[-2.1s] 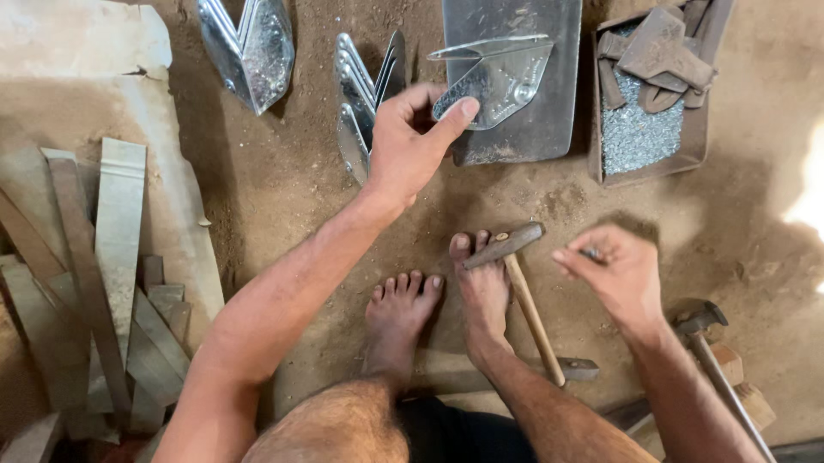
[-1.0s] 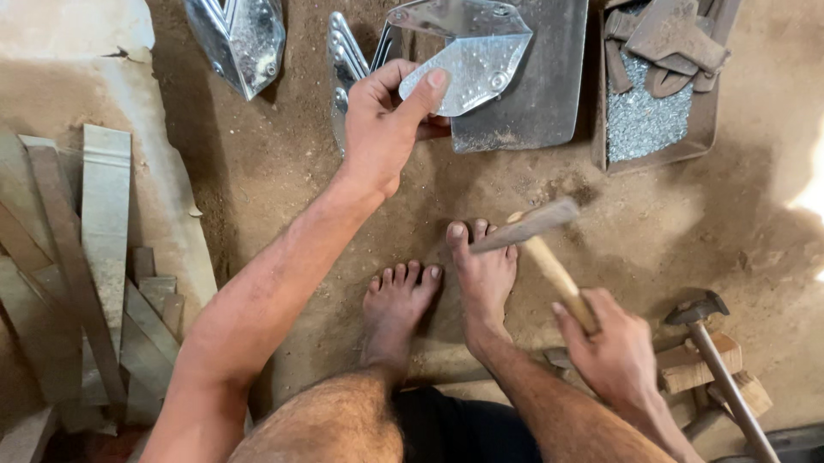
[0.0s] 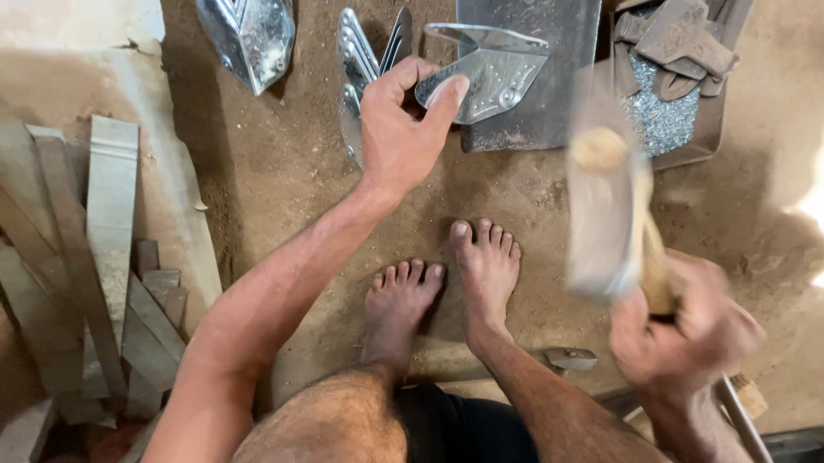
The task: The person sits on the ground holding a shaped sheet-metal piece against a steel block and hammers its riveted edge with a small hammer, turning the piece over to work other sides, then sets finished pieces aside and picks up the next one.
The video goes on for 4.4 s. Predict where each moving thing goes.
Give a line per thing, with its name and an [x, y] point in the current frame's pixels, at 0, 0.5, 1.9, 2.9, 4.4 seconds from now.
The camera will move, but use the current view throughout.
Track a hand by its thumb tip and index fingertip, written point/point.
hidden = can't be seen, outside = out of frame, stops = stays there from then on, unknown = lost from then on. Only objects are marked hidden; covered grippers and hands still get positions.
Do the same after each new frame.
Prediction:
small wooden-handled hammer: [624, 219] [569, 161] [520, 267] [619, 228] [529, 259]
folded shiny sheet-metal piece: [489, 72] [489, 66] [317, 222] stops
folded shiny sheet-metal piece: [371, 59] [371, 59] [475, 49] [533, 68] [475, 87]
left hand: [459, 83]/[450, 95] [465, 74]/[453, 87] [449, 29]/[467, 2] [486, 103]/[498, 39] [444, 86]/[431, 105]
right hand: [623, 254]/[637, 256] [576, 226]/[588, 229] [516, 274]/[548, 269] [602, 262]/[596, 275] [551, 214]/[564, 208]

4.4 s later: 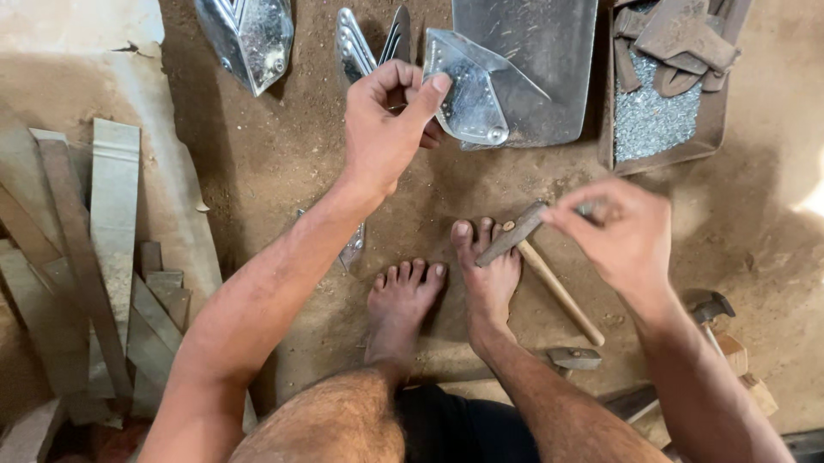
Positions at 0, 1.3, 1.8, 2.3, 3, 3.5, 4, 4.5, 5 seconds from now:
small wooden-handled hammer: [530, 257] [575, 178] [632, 221] [567, 168] [565, 170] [649, 329] [527, 276] [527, 276] [526, 258]
folded shiny sheet-metal piece: [474, 85] [479, 66] [478, 68] [477, 65] [477, 66] [476, 65] [509, 48] [476, 47] [485, 68]
left hand: [443, 85]/[430, 104] [463, 73]/[439, 98] [464, 70]/[442, 95] [463, 70]/[439, 95] [462, 71]/[439, 95] [463, 68]/[439, 93] [462, 69]/outside [448, 62]/[444, 76] [458, 83]/[454, 97]
right hand: [552, 212]/[566, 206] [585, 243]/[605, 243] [610, 259]/[620, 264] [582, 243]/[606, 259] [578, 246]/[599, 259] [638, 359]/[639, 329] [596, 274]/[590, 264] [496, 121]/[524, 125] [528, 294]/[537, 305]

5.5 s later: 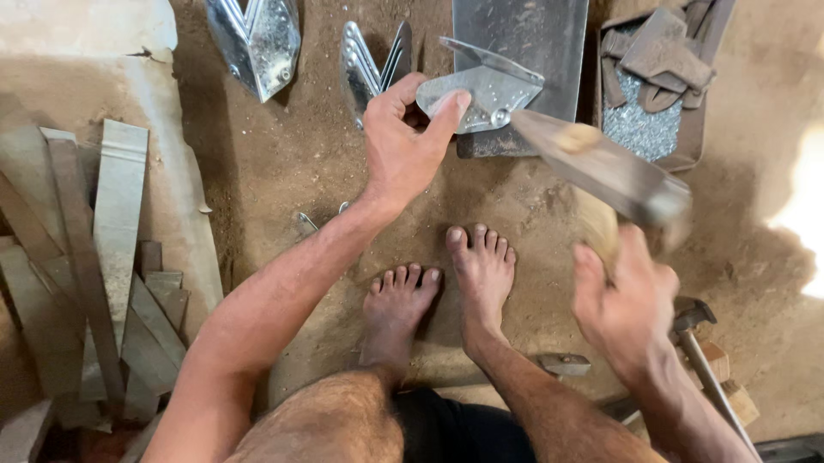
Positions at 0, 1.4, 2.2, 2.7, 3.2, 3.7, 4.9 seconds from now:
small wooden-handled hammer: [596, 195] [515, 272] [515, 272] [510, 265] [584, 238] [563, 181] [527, 265]
folded shiny sheet-metal piece: [485, 87] [432, 129] [345, 247] stops
folded shiny sheet-metal piece: [375, 64] [375, 64] [375, 64] [454, 59] [515, 61] [519, 82] [504, 90]
left hand: [462, 96]/[443, 116] [419, 132]/[402, 135] [388, 164]/[375, 80] [438, 82]/[440, 23] [483, 59]/[478, 26] [471, 108]/[482, 57] [475, 87]/[466, 33]
right hand: [581, 246]/[601, 245] [581, 270]/[577, 261] [495, 130]/[510, 128] [516, 278]/[533, 258] [578, 293]/[583, 291] [571, 245]/[596, 242] [540, 285]/[551, 287]

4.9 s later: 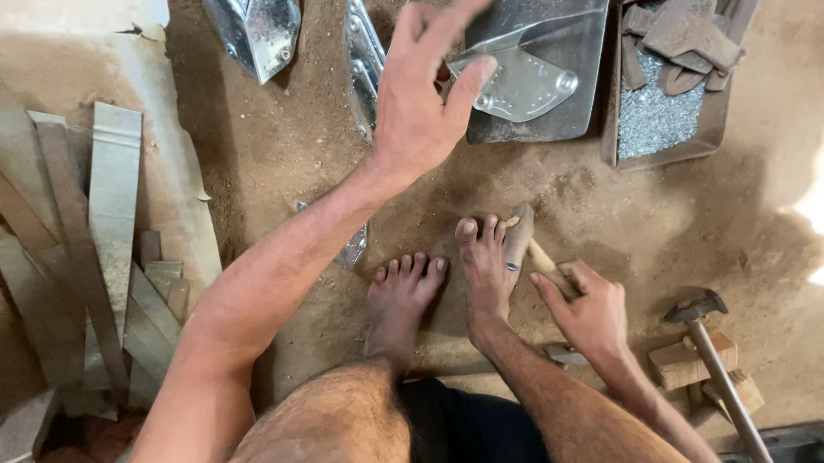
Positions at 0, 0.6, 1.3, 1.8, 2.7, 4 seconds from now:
small wooden-handled hammer: [534, 255] [531, 252] [535, 252] [569, 163] [678, 302] [528, 248]
folded shiny sheet-metal piece: [518, 71] [473, 72] [468, 59] [476, 65] [481, 62] [491, 46]
left hand: [486, 68]/[478, 9] [451, 69]/[447, 85] [445, 68]/[448, 76] [461, 68]/[444, 95] [463, 64]/[456, 78] [468, 66]/[457, 88]
right hand: [548, 276]/[559, 277] [522, 131]/[543, 129] [547, 298]/[562, 286] [587, 249]/[600, 252] [577, 231]/[588, 228] [529, 203]/[551, 192]

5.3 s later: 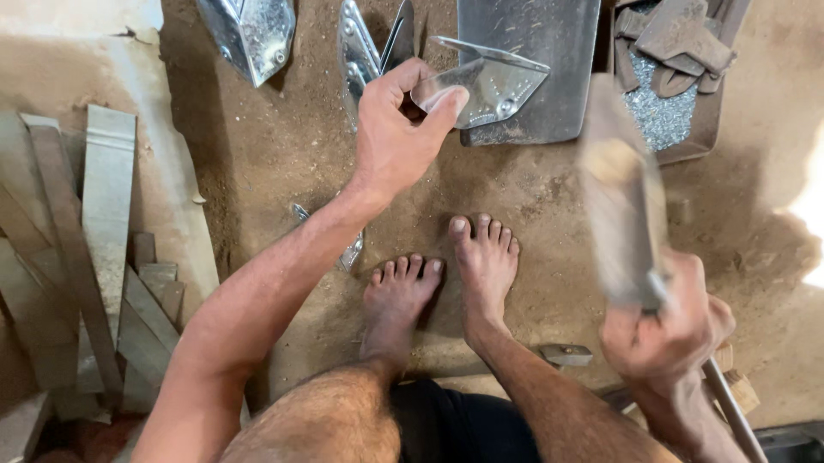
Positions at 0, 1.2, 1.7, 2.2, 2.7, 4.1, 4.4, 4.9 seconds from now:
small wooden-handled hammer: [627, 212] [595, 170] [527, 255] [527, 255] [527, 255] [555, 247] [617, 198] [602, 183]
folded shiny sheet-metal piece: [483, 81] [490, 71] [445, 86] [349, 248] stops
folded shiny sheet-metal piece: [376, 46] [376, 46] [376, 46] [376, 46] [376, 46] [531, 68] stops
left hand: [460, 93]/[430, 115] [465, 85]/[443, 100] [423, 78]/[412, 67] [366, 180]/[342, 160] [398, 164]/[373, 47] [493, 76]/[490, 40] [494, 94]/[503, 41] [490, 94]/[499, 45]
right hand: [612, 256]/[619, 249] [577, 227]/[592, 233] [630, 188]/[641, 199] [654, 130]/[644, 134] [711, 134]/[712, 144] [566, 295]/[581, 291] [598, 246]/[610, 238] [601, 249]/[615, 243]

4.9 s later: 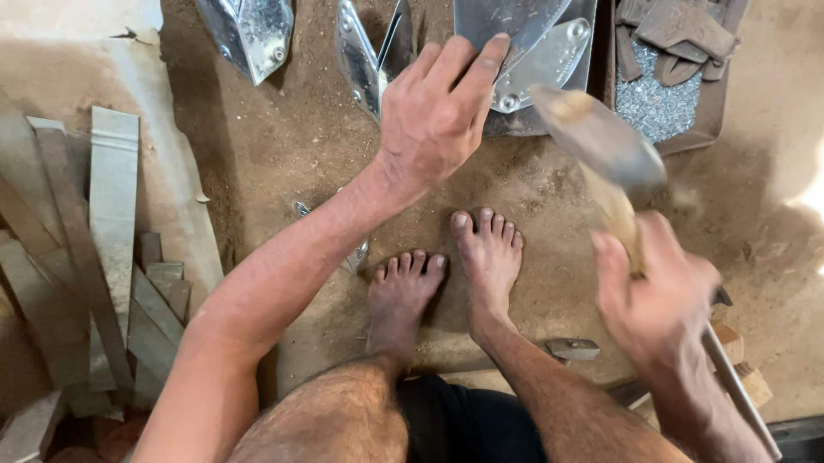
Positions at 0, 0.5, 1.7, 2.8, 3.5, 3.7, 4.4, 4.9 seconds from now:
small wooden-handled hammer: [605, 174] [634, 193] [530, 243] [605, 180] [564, 145] [631, 200] [711, 329] [532, 253]
folded shiny sheet-metal piece: [530, 54] [530, 48] [463, 46] [444, 43] [461, 48] [458, 49] [463, 46] [499, 18]
left hand: [489, 86]/[497, 36] [485, 60]/[505, 13] [444, 46]/[439, 64] [422, 53]/[423, 68] [444, 50]/[419, 82] [445, 51]/[423, 80] [449, 45]/[425, 74] [460, 29]/outside
right hand: [605, 240]/[619, 234] [579, 214]/[583, 198] [594, 137]/[582, 136] [596, 250]/[611, 261] [586, 225]/[601, 229] [598, 241]/[602, 225] [631, 288]/[612, 240] [589, 256]/[584, 243]

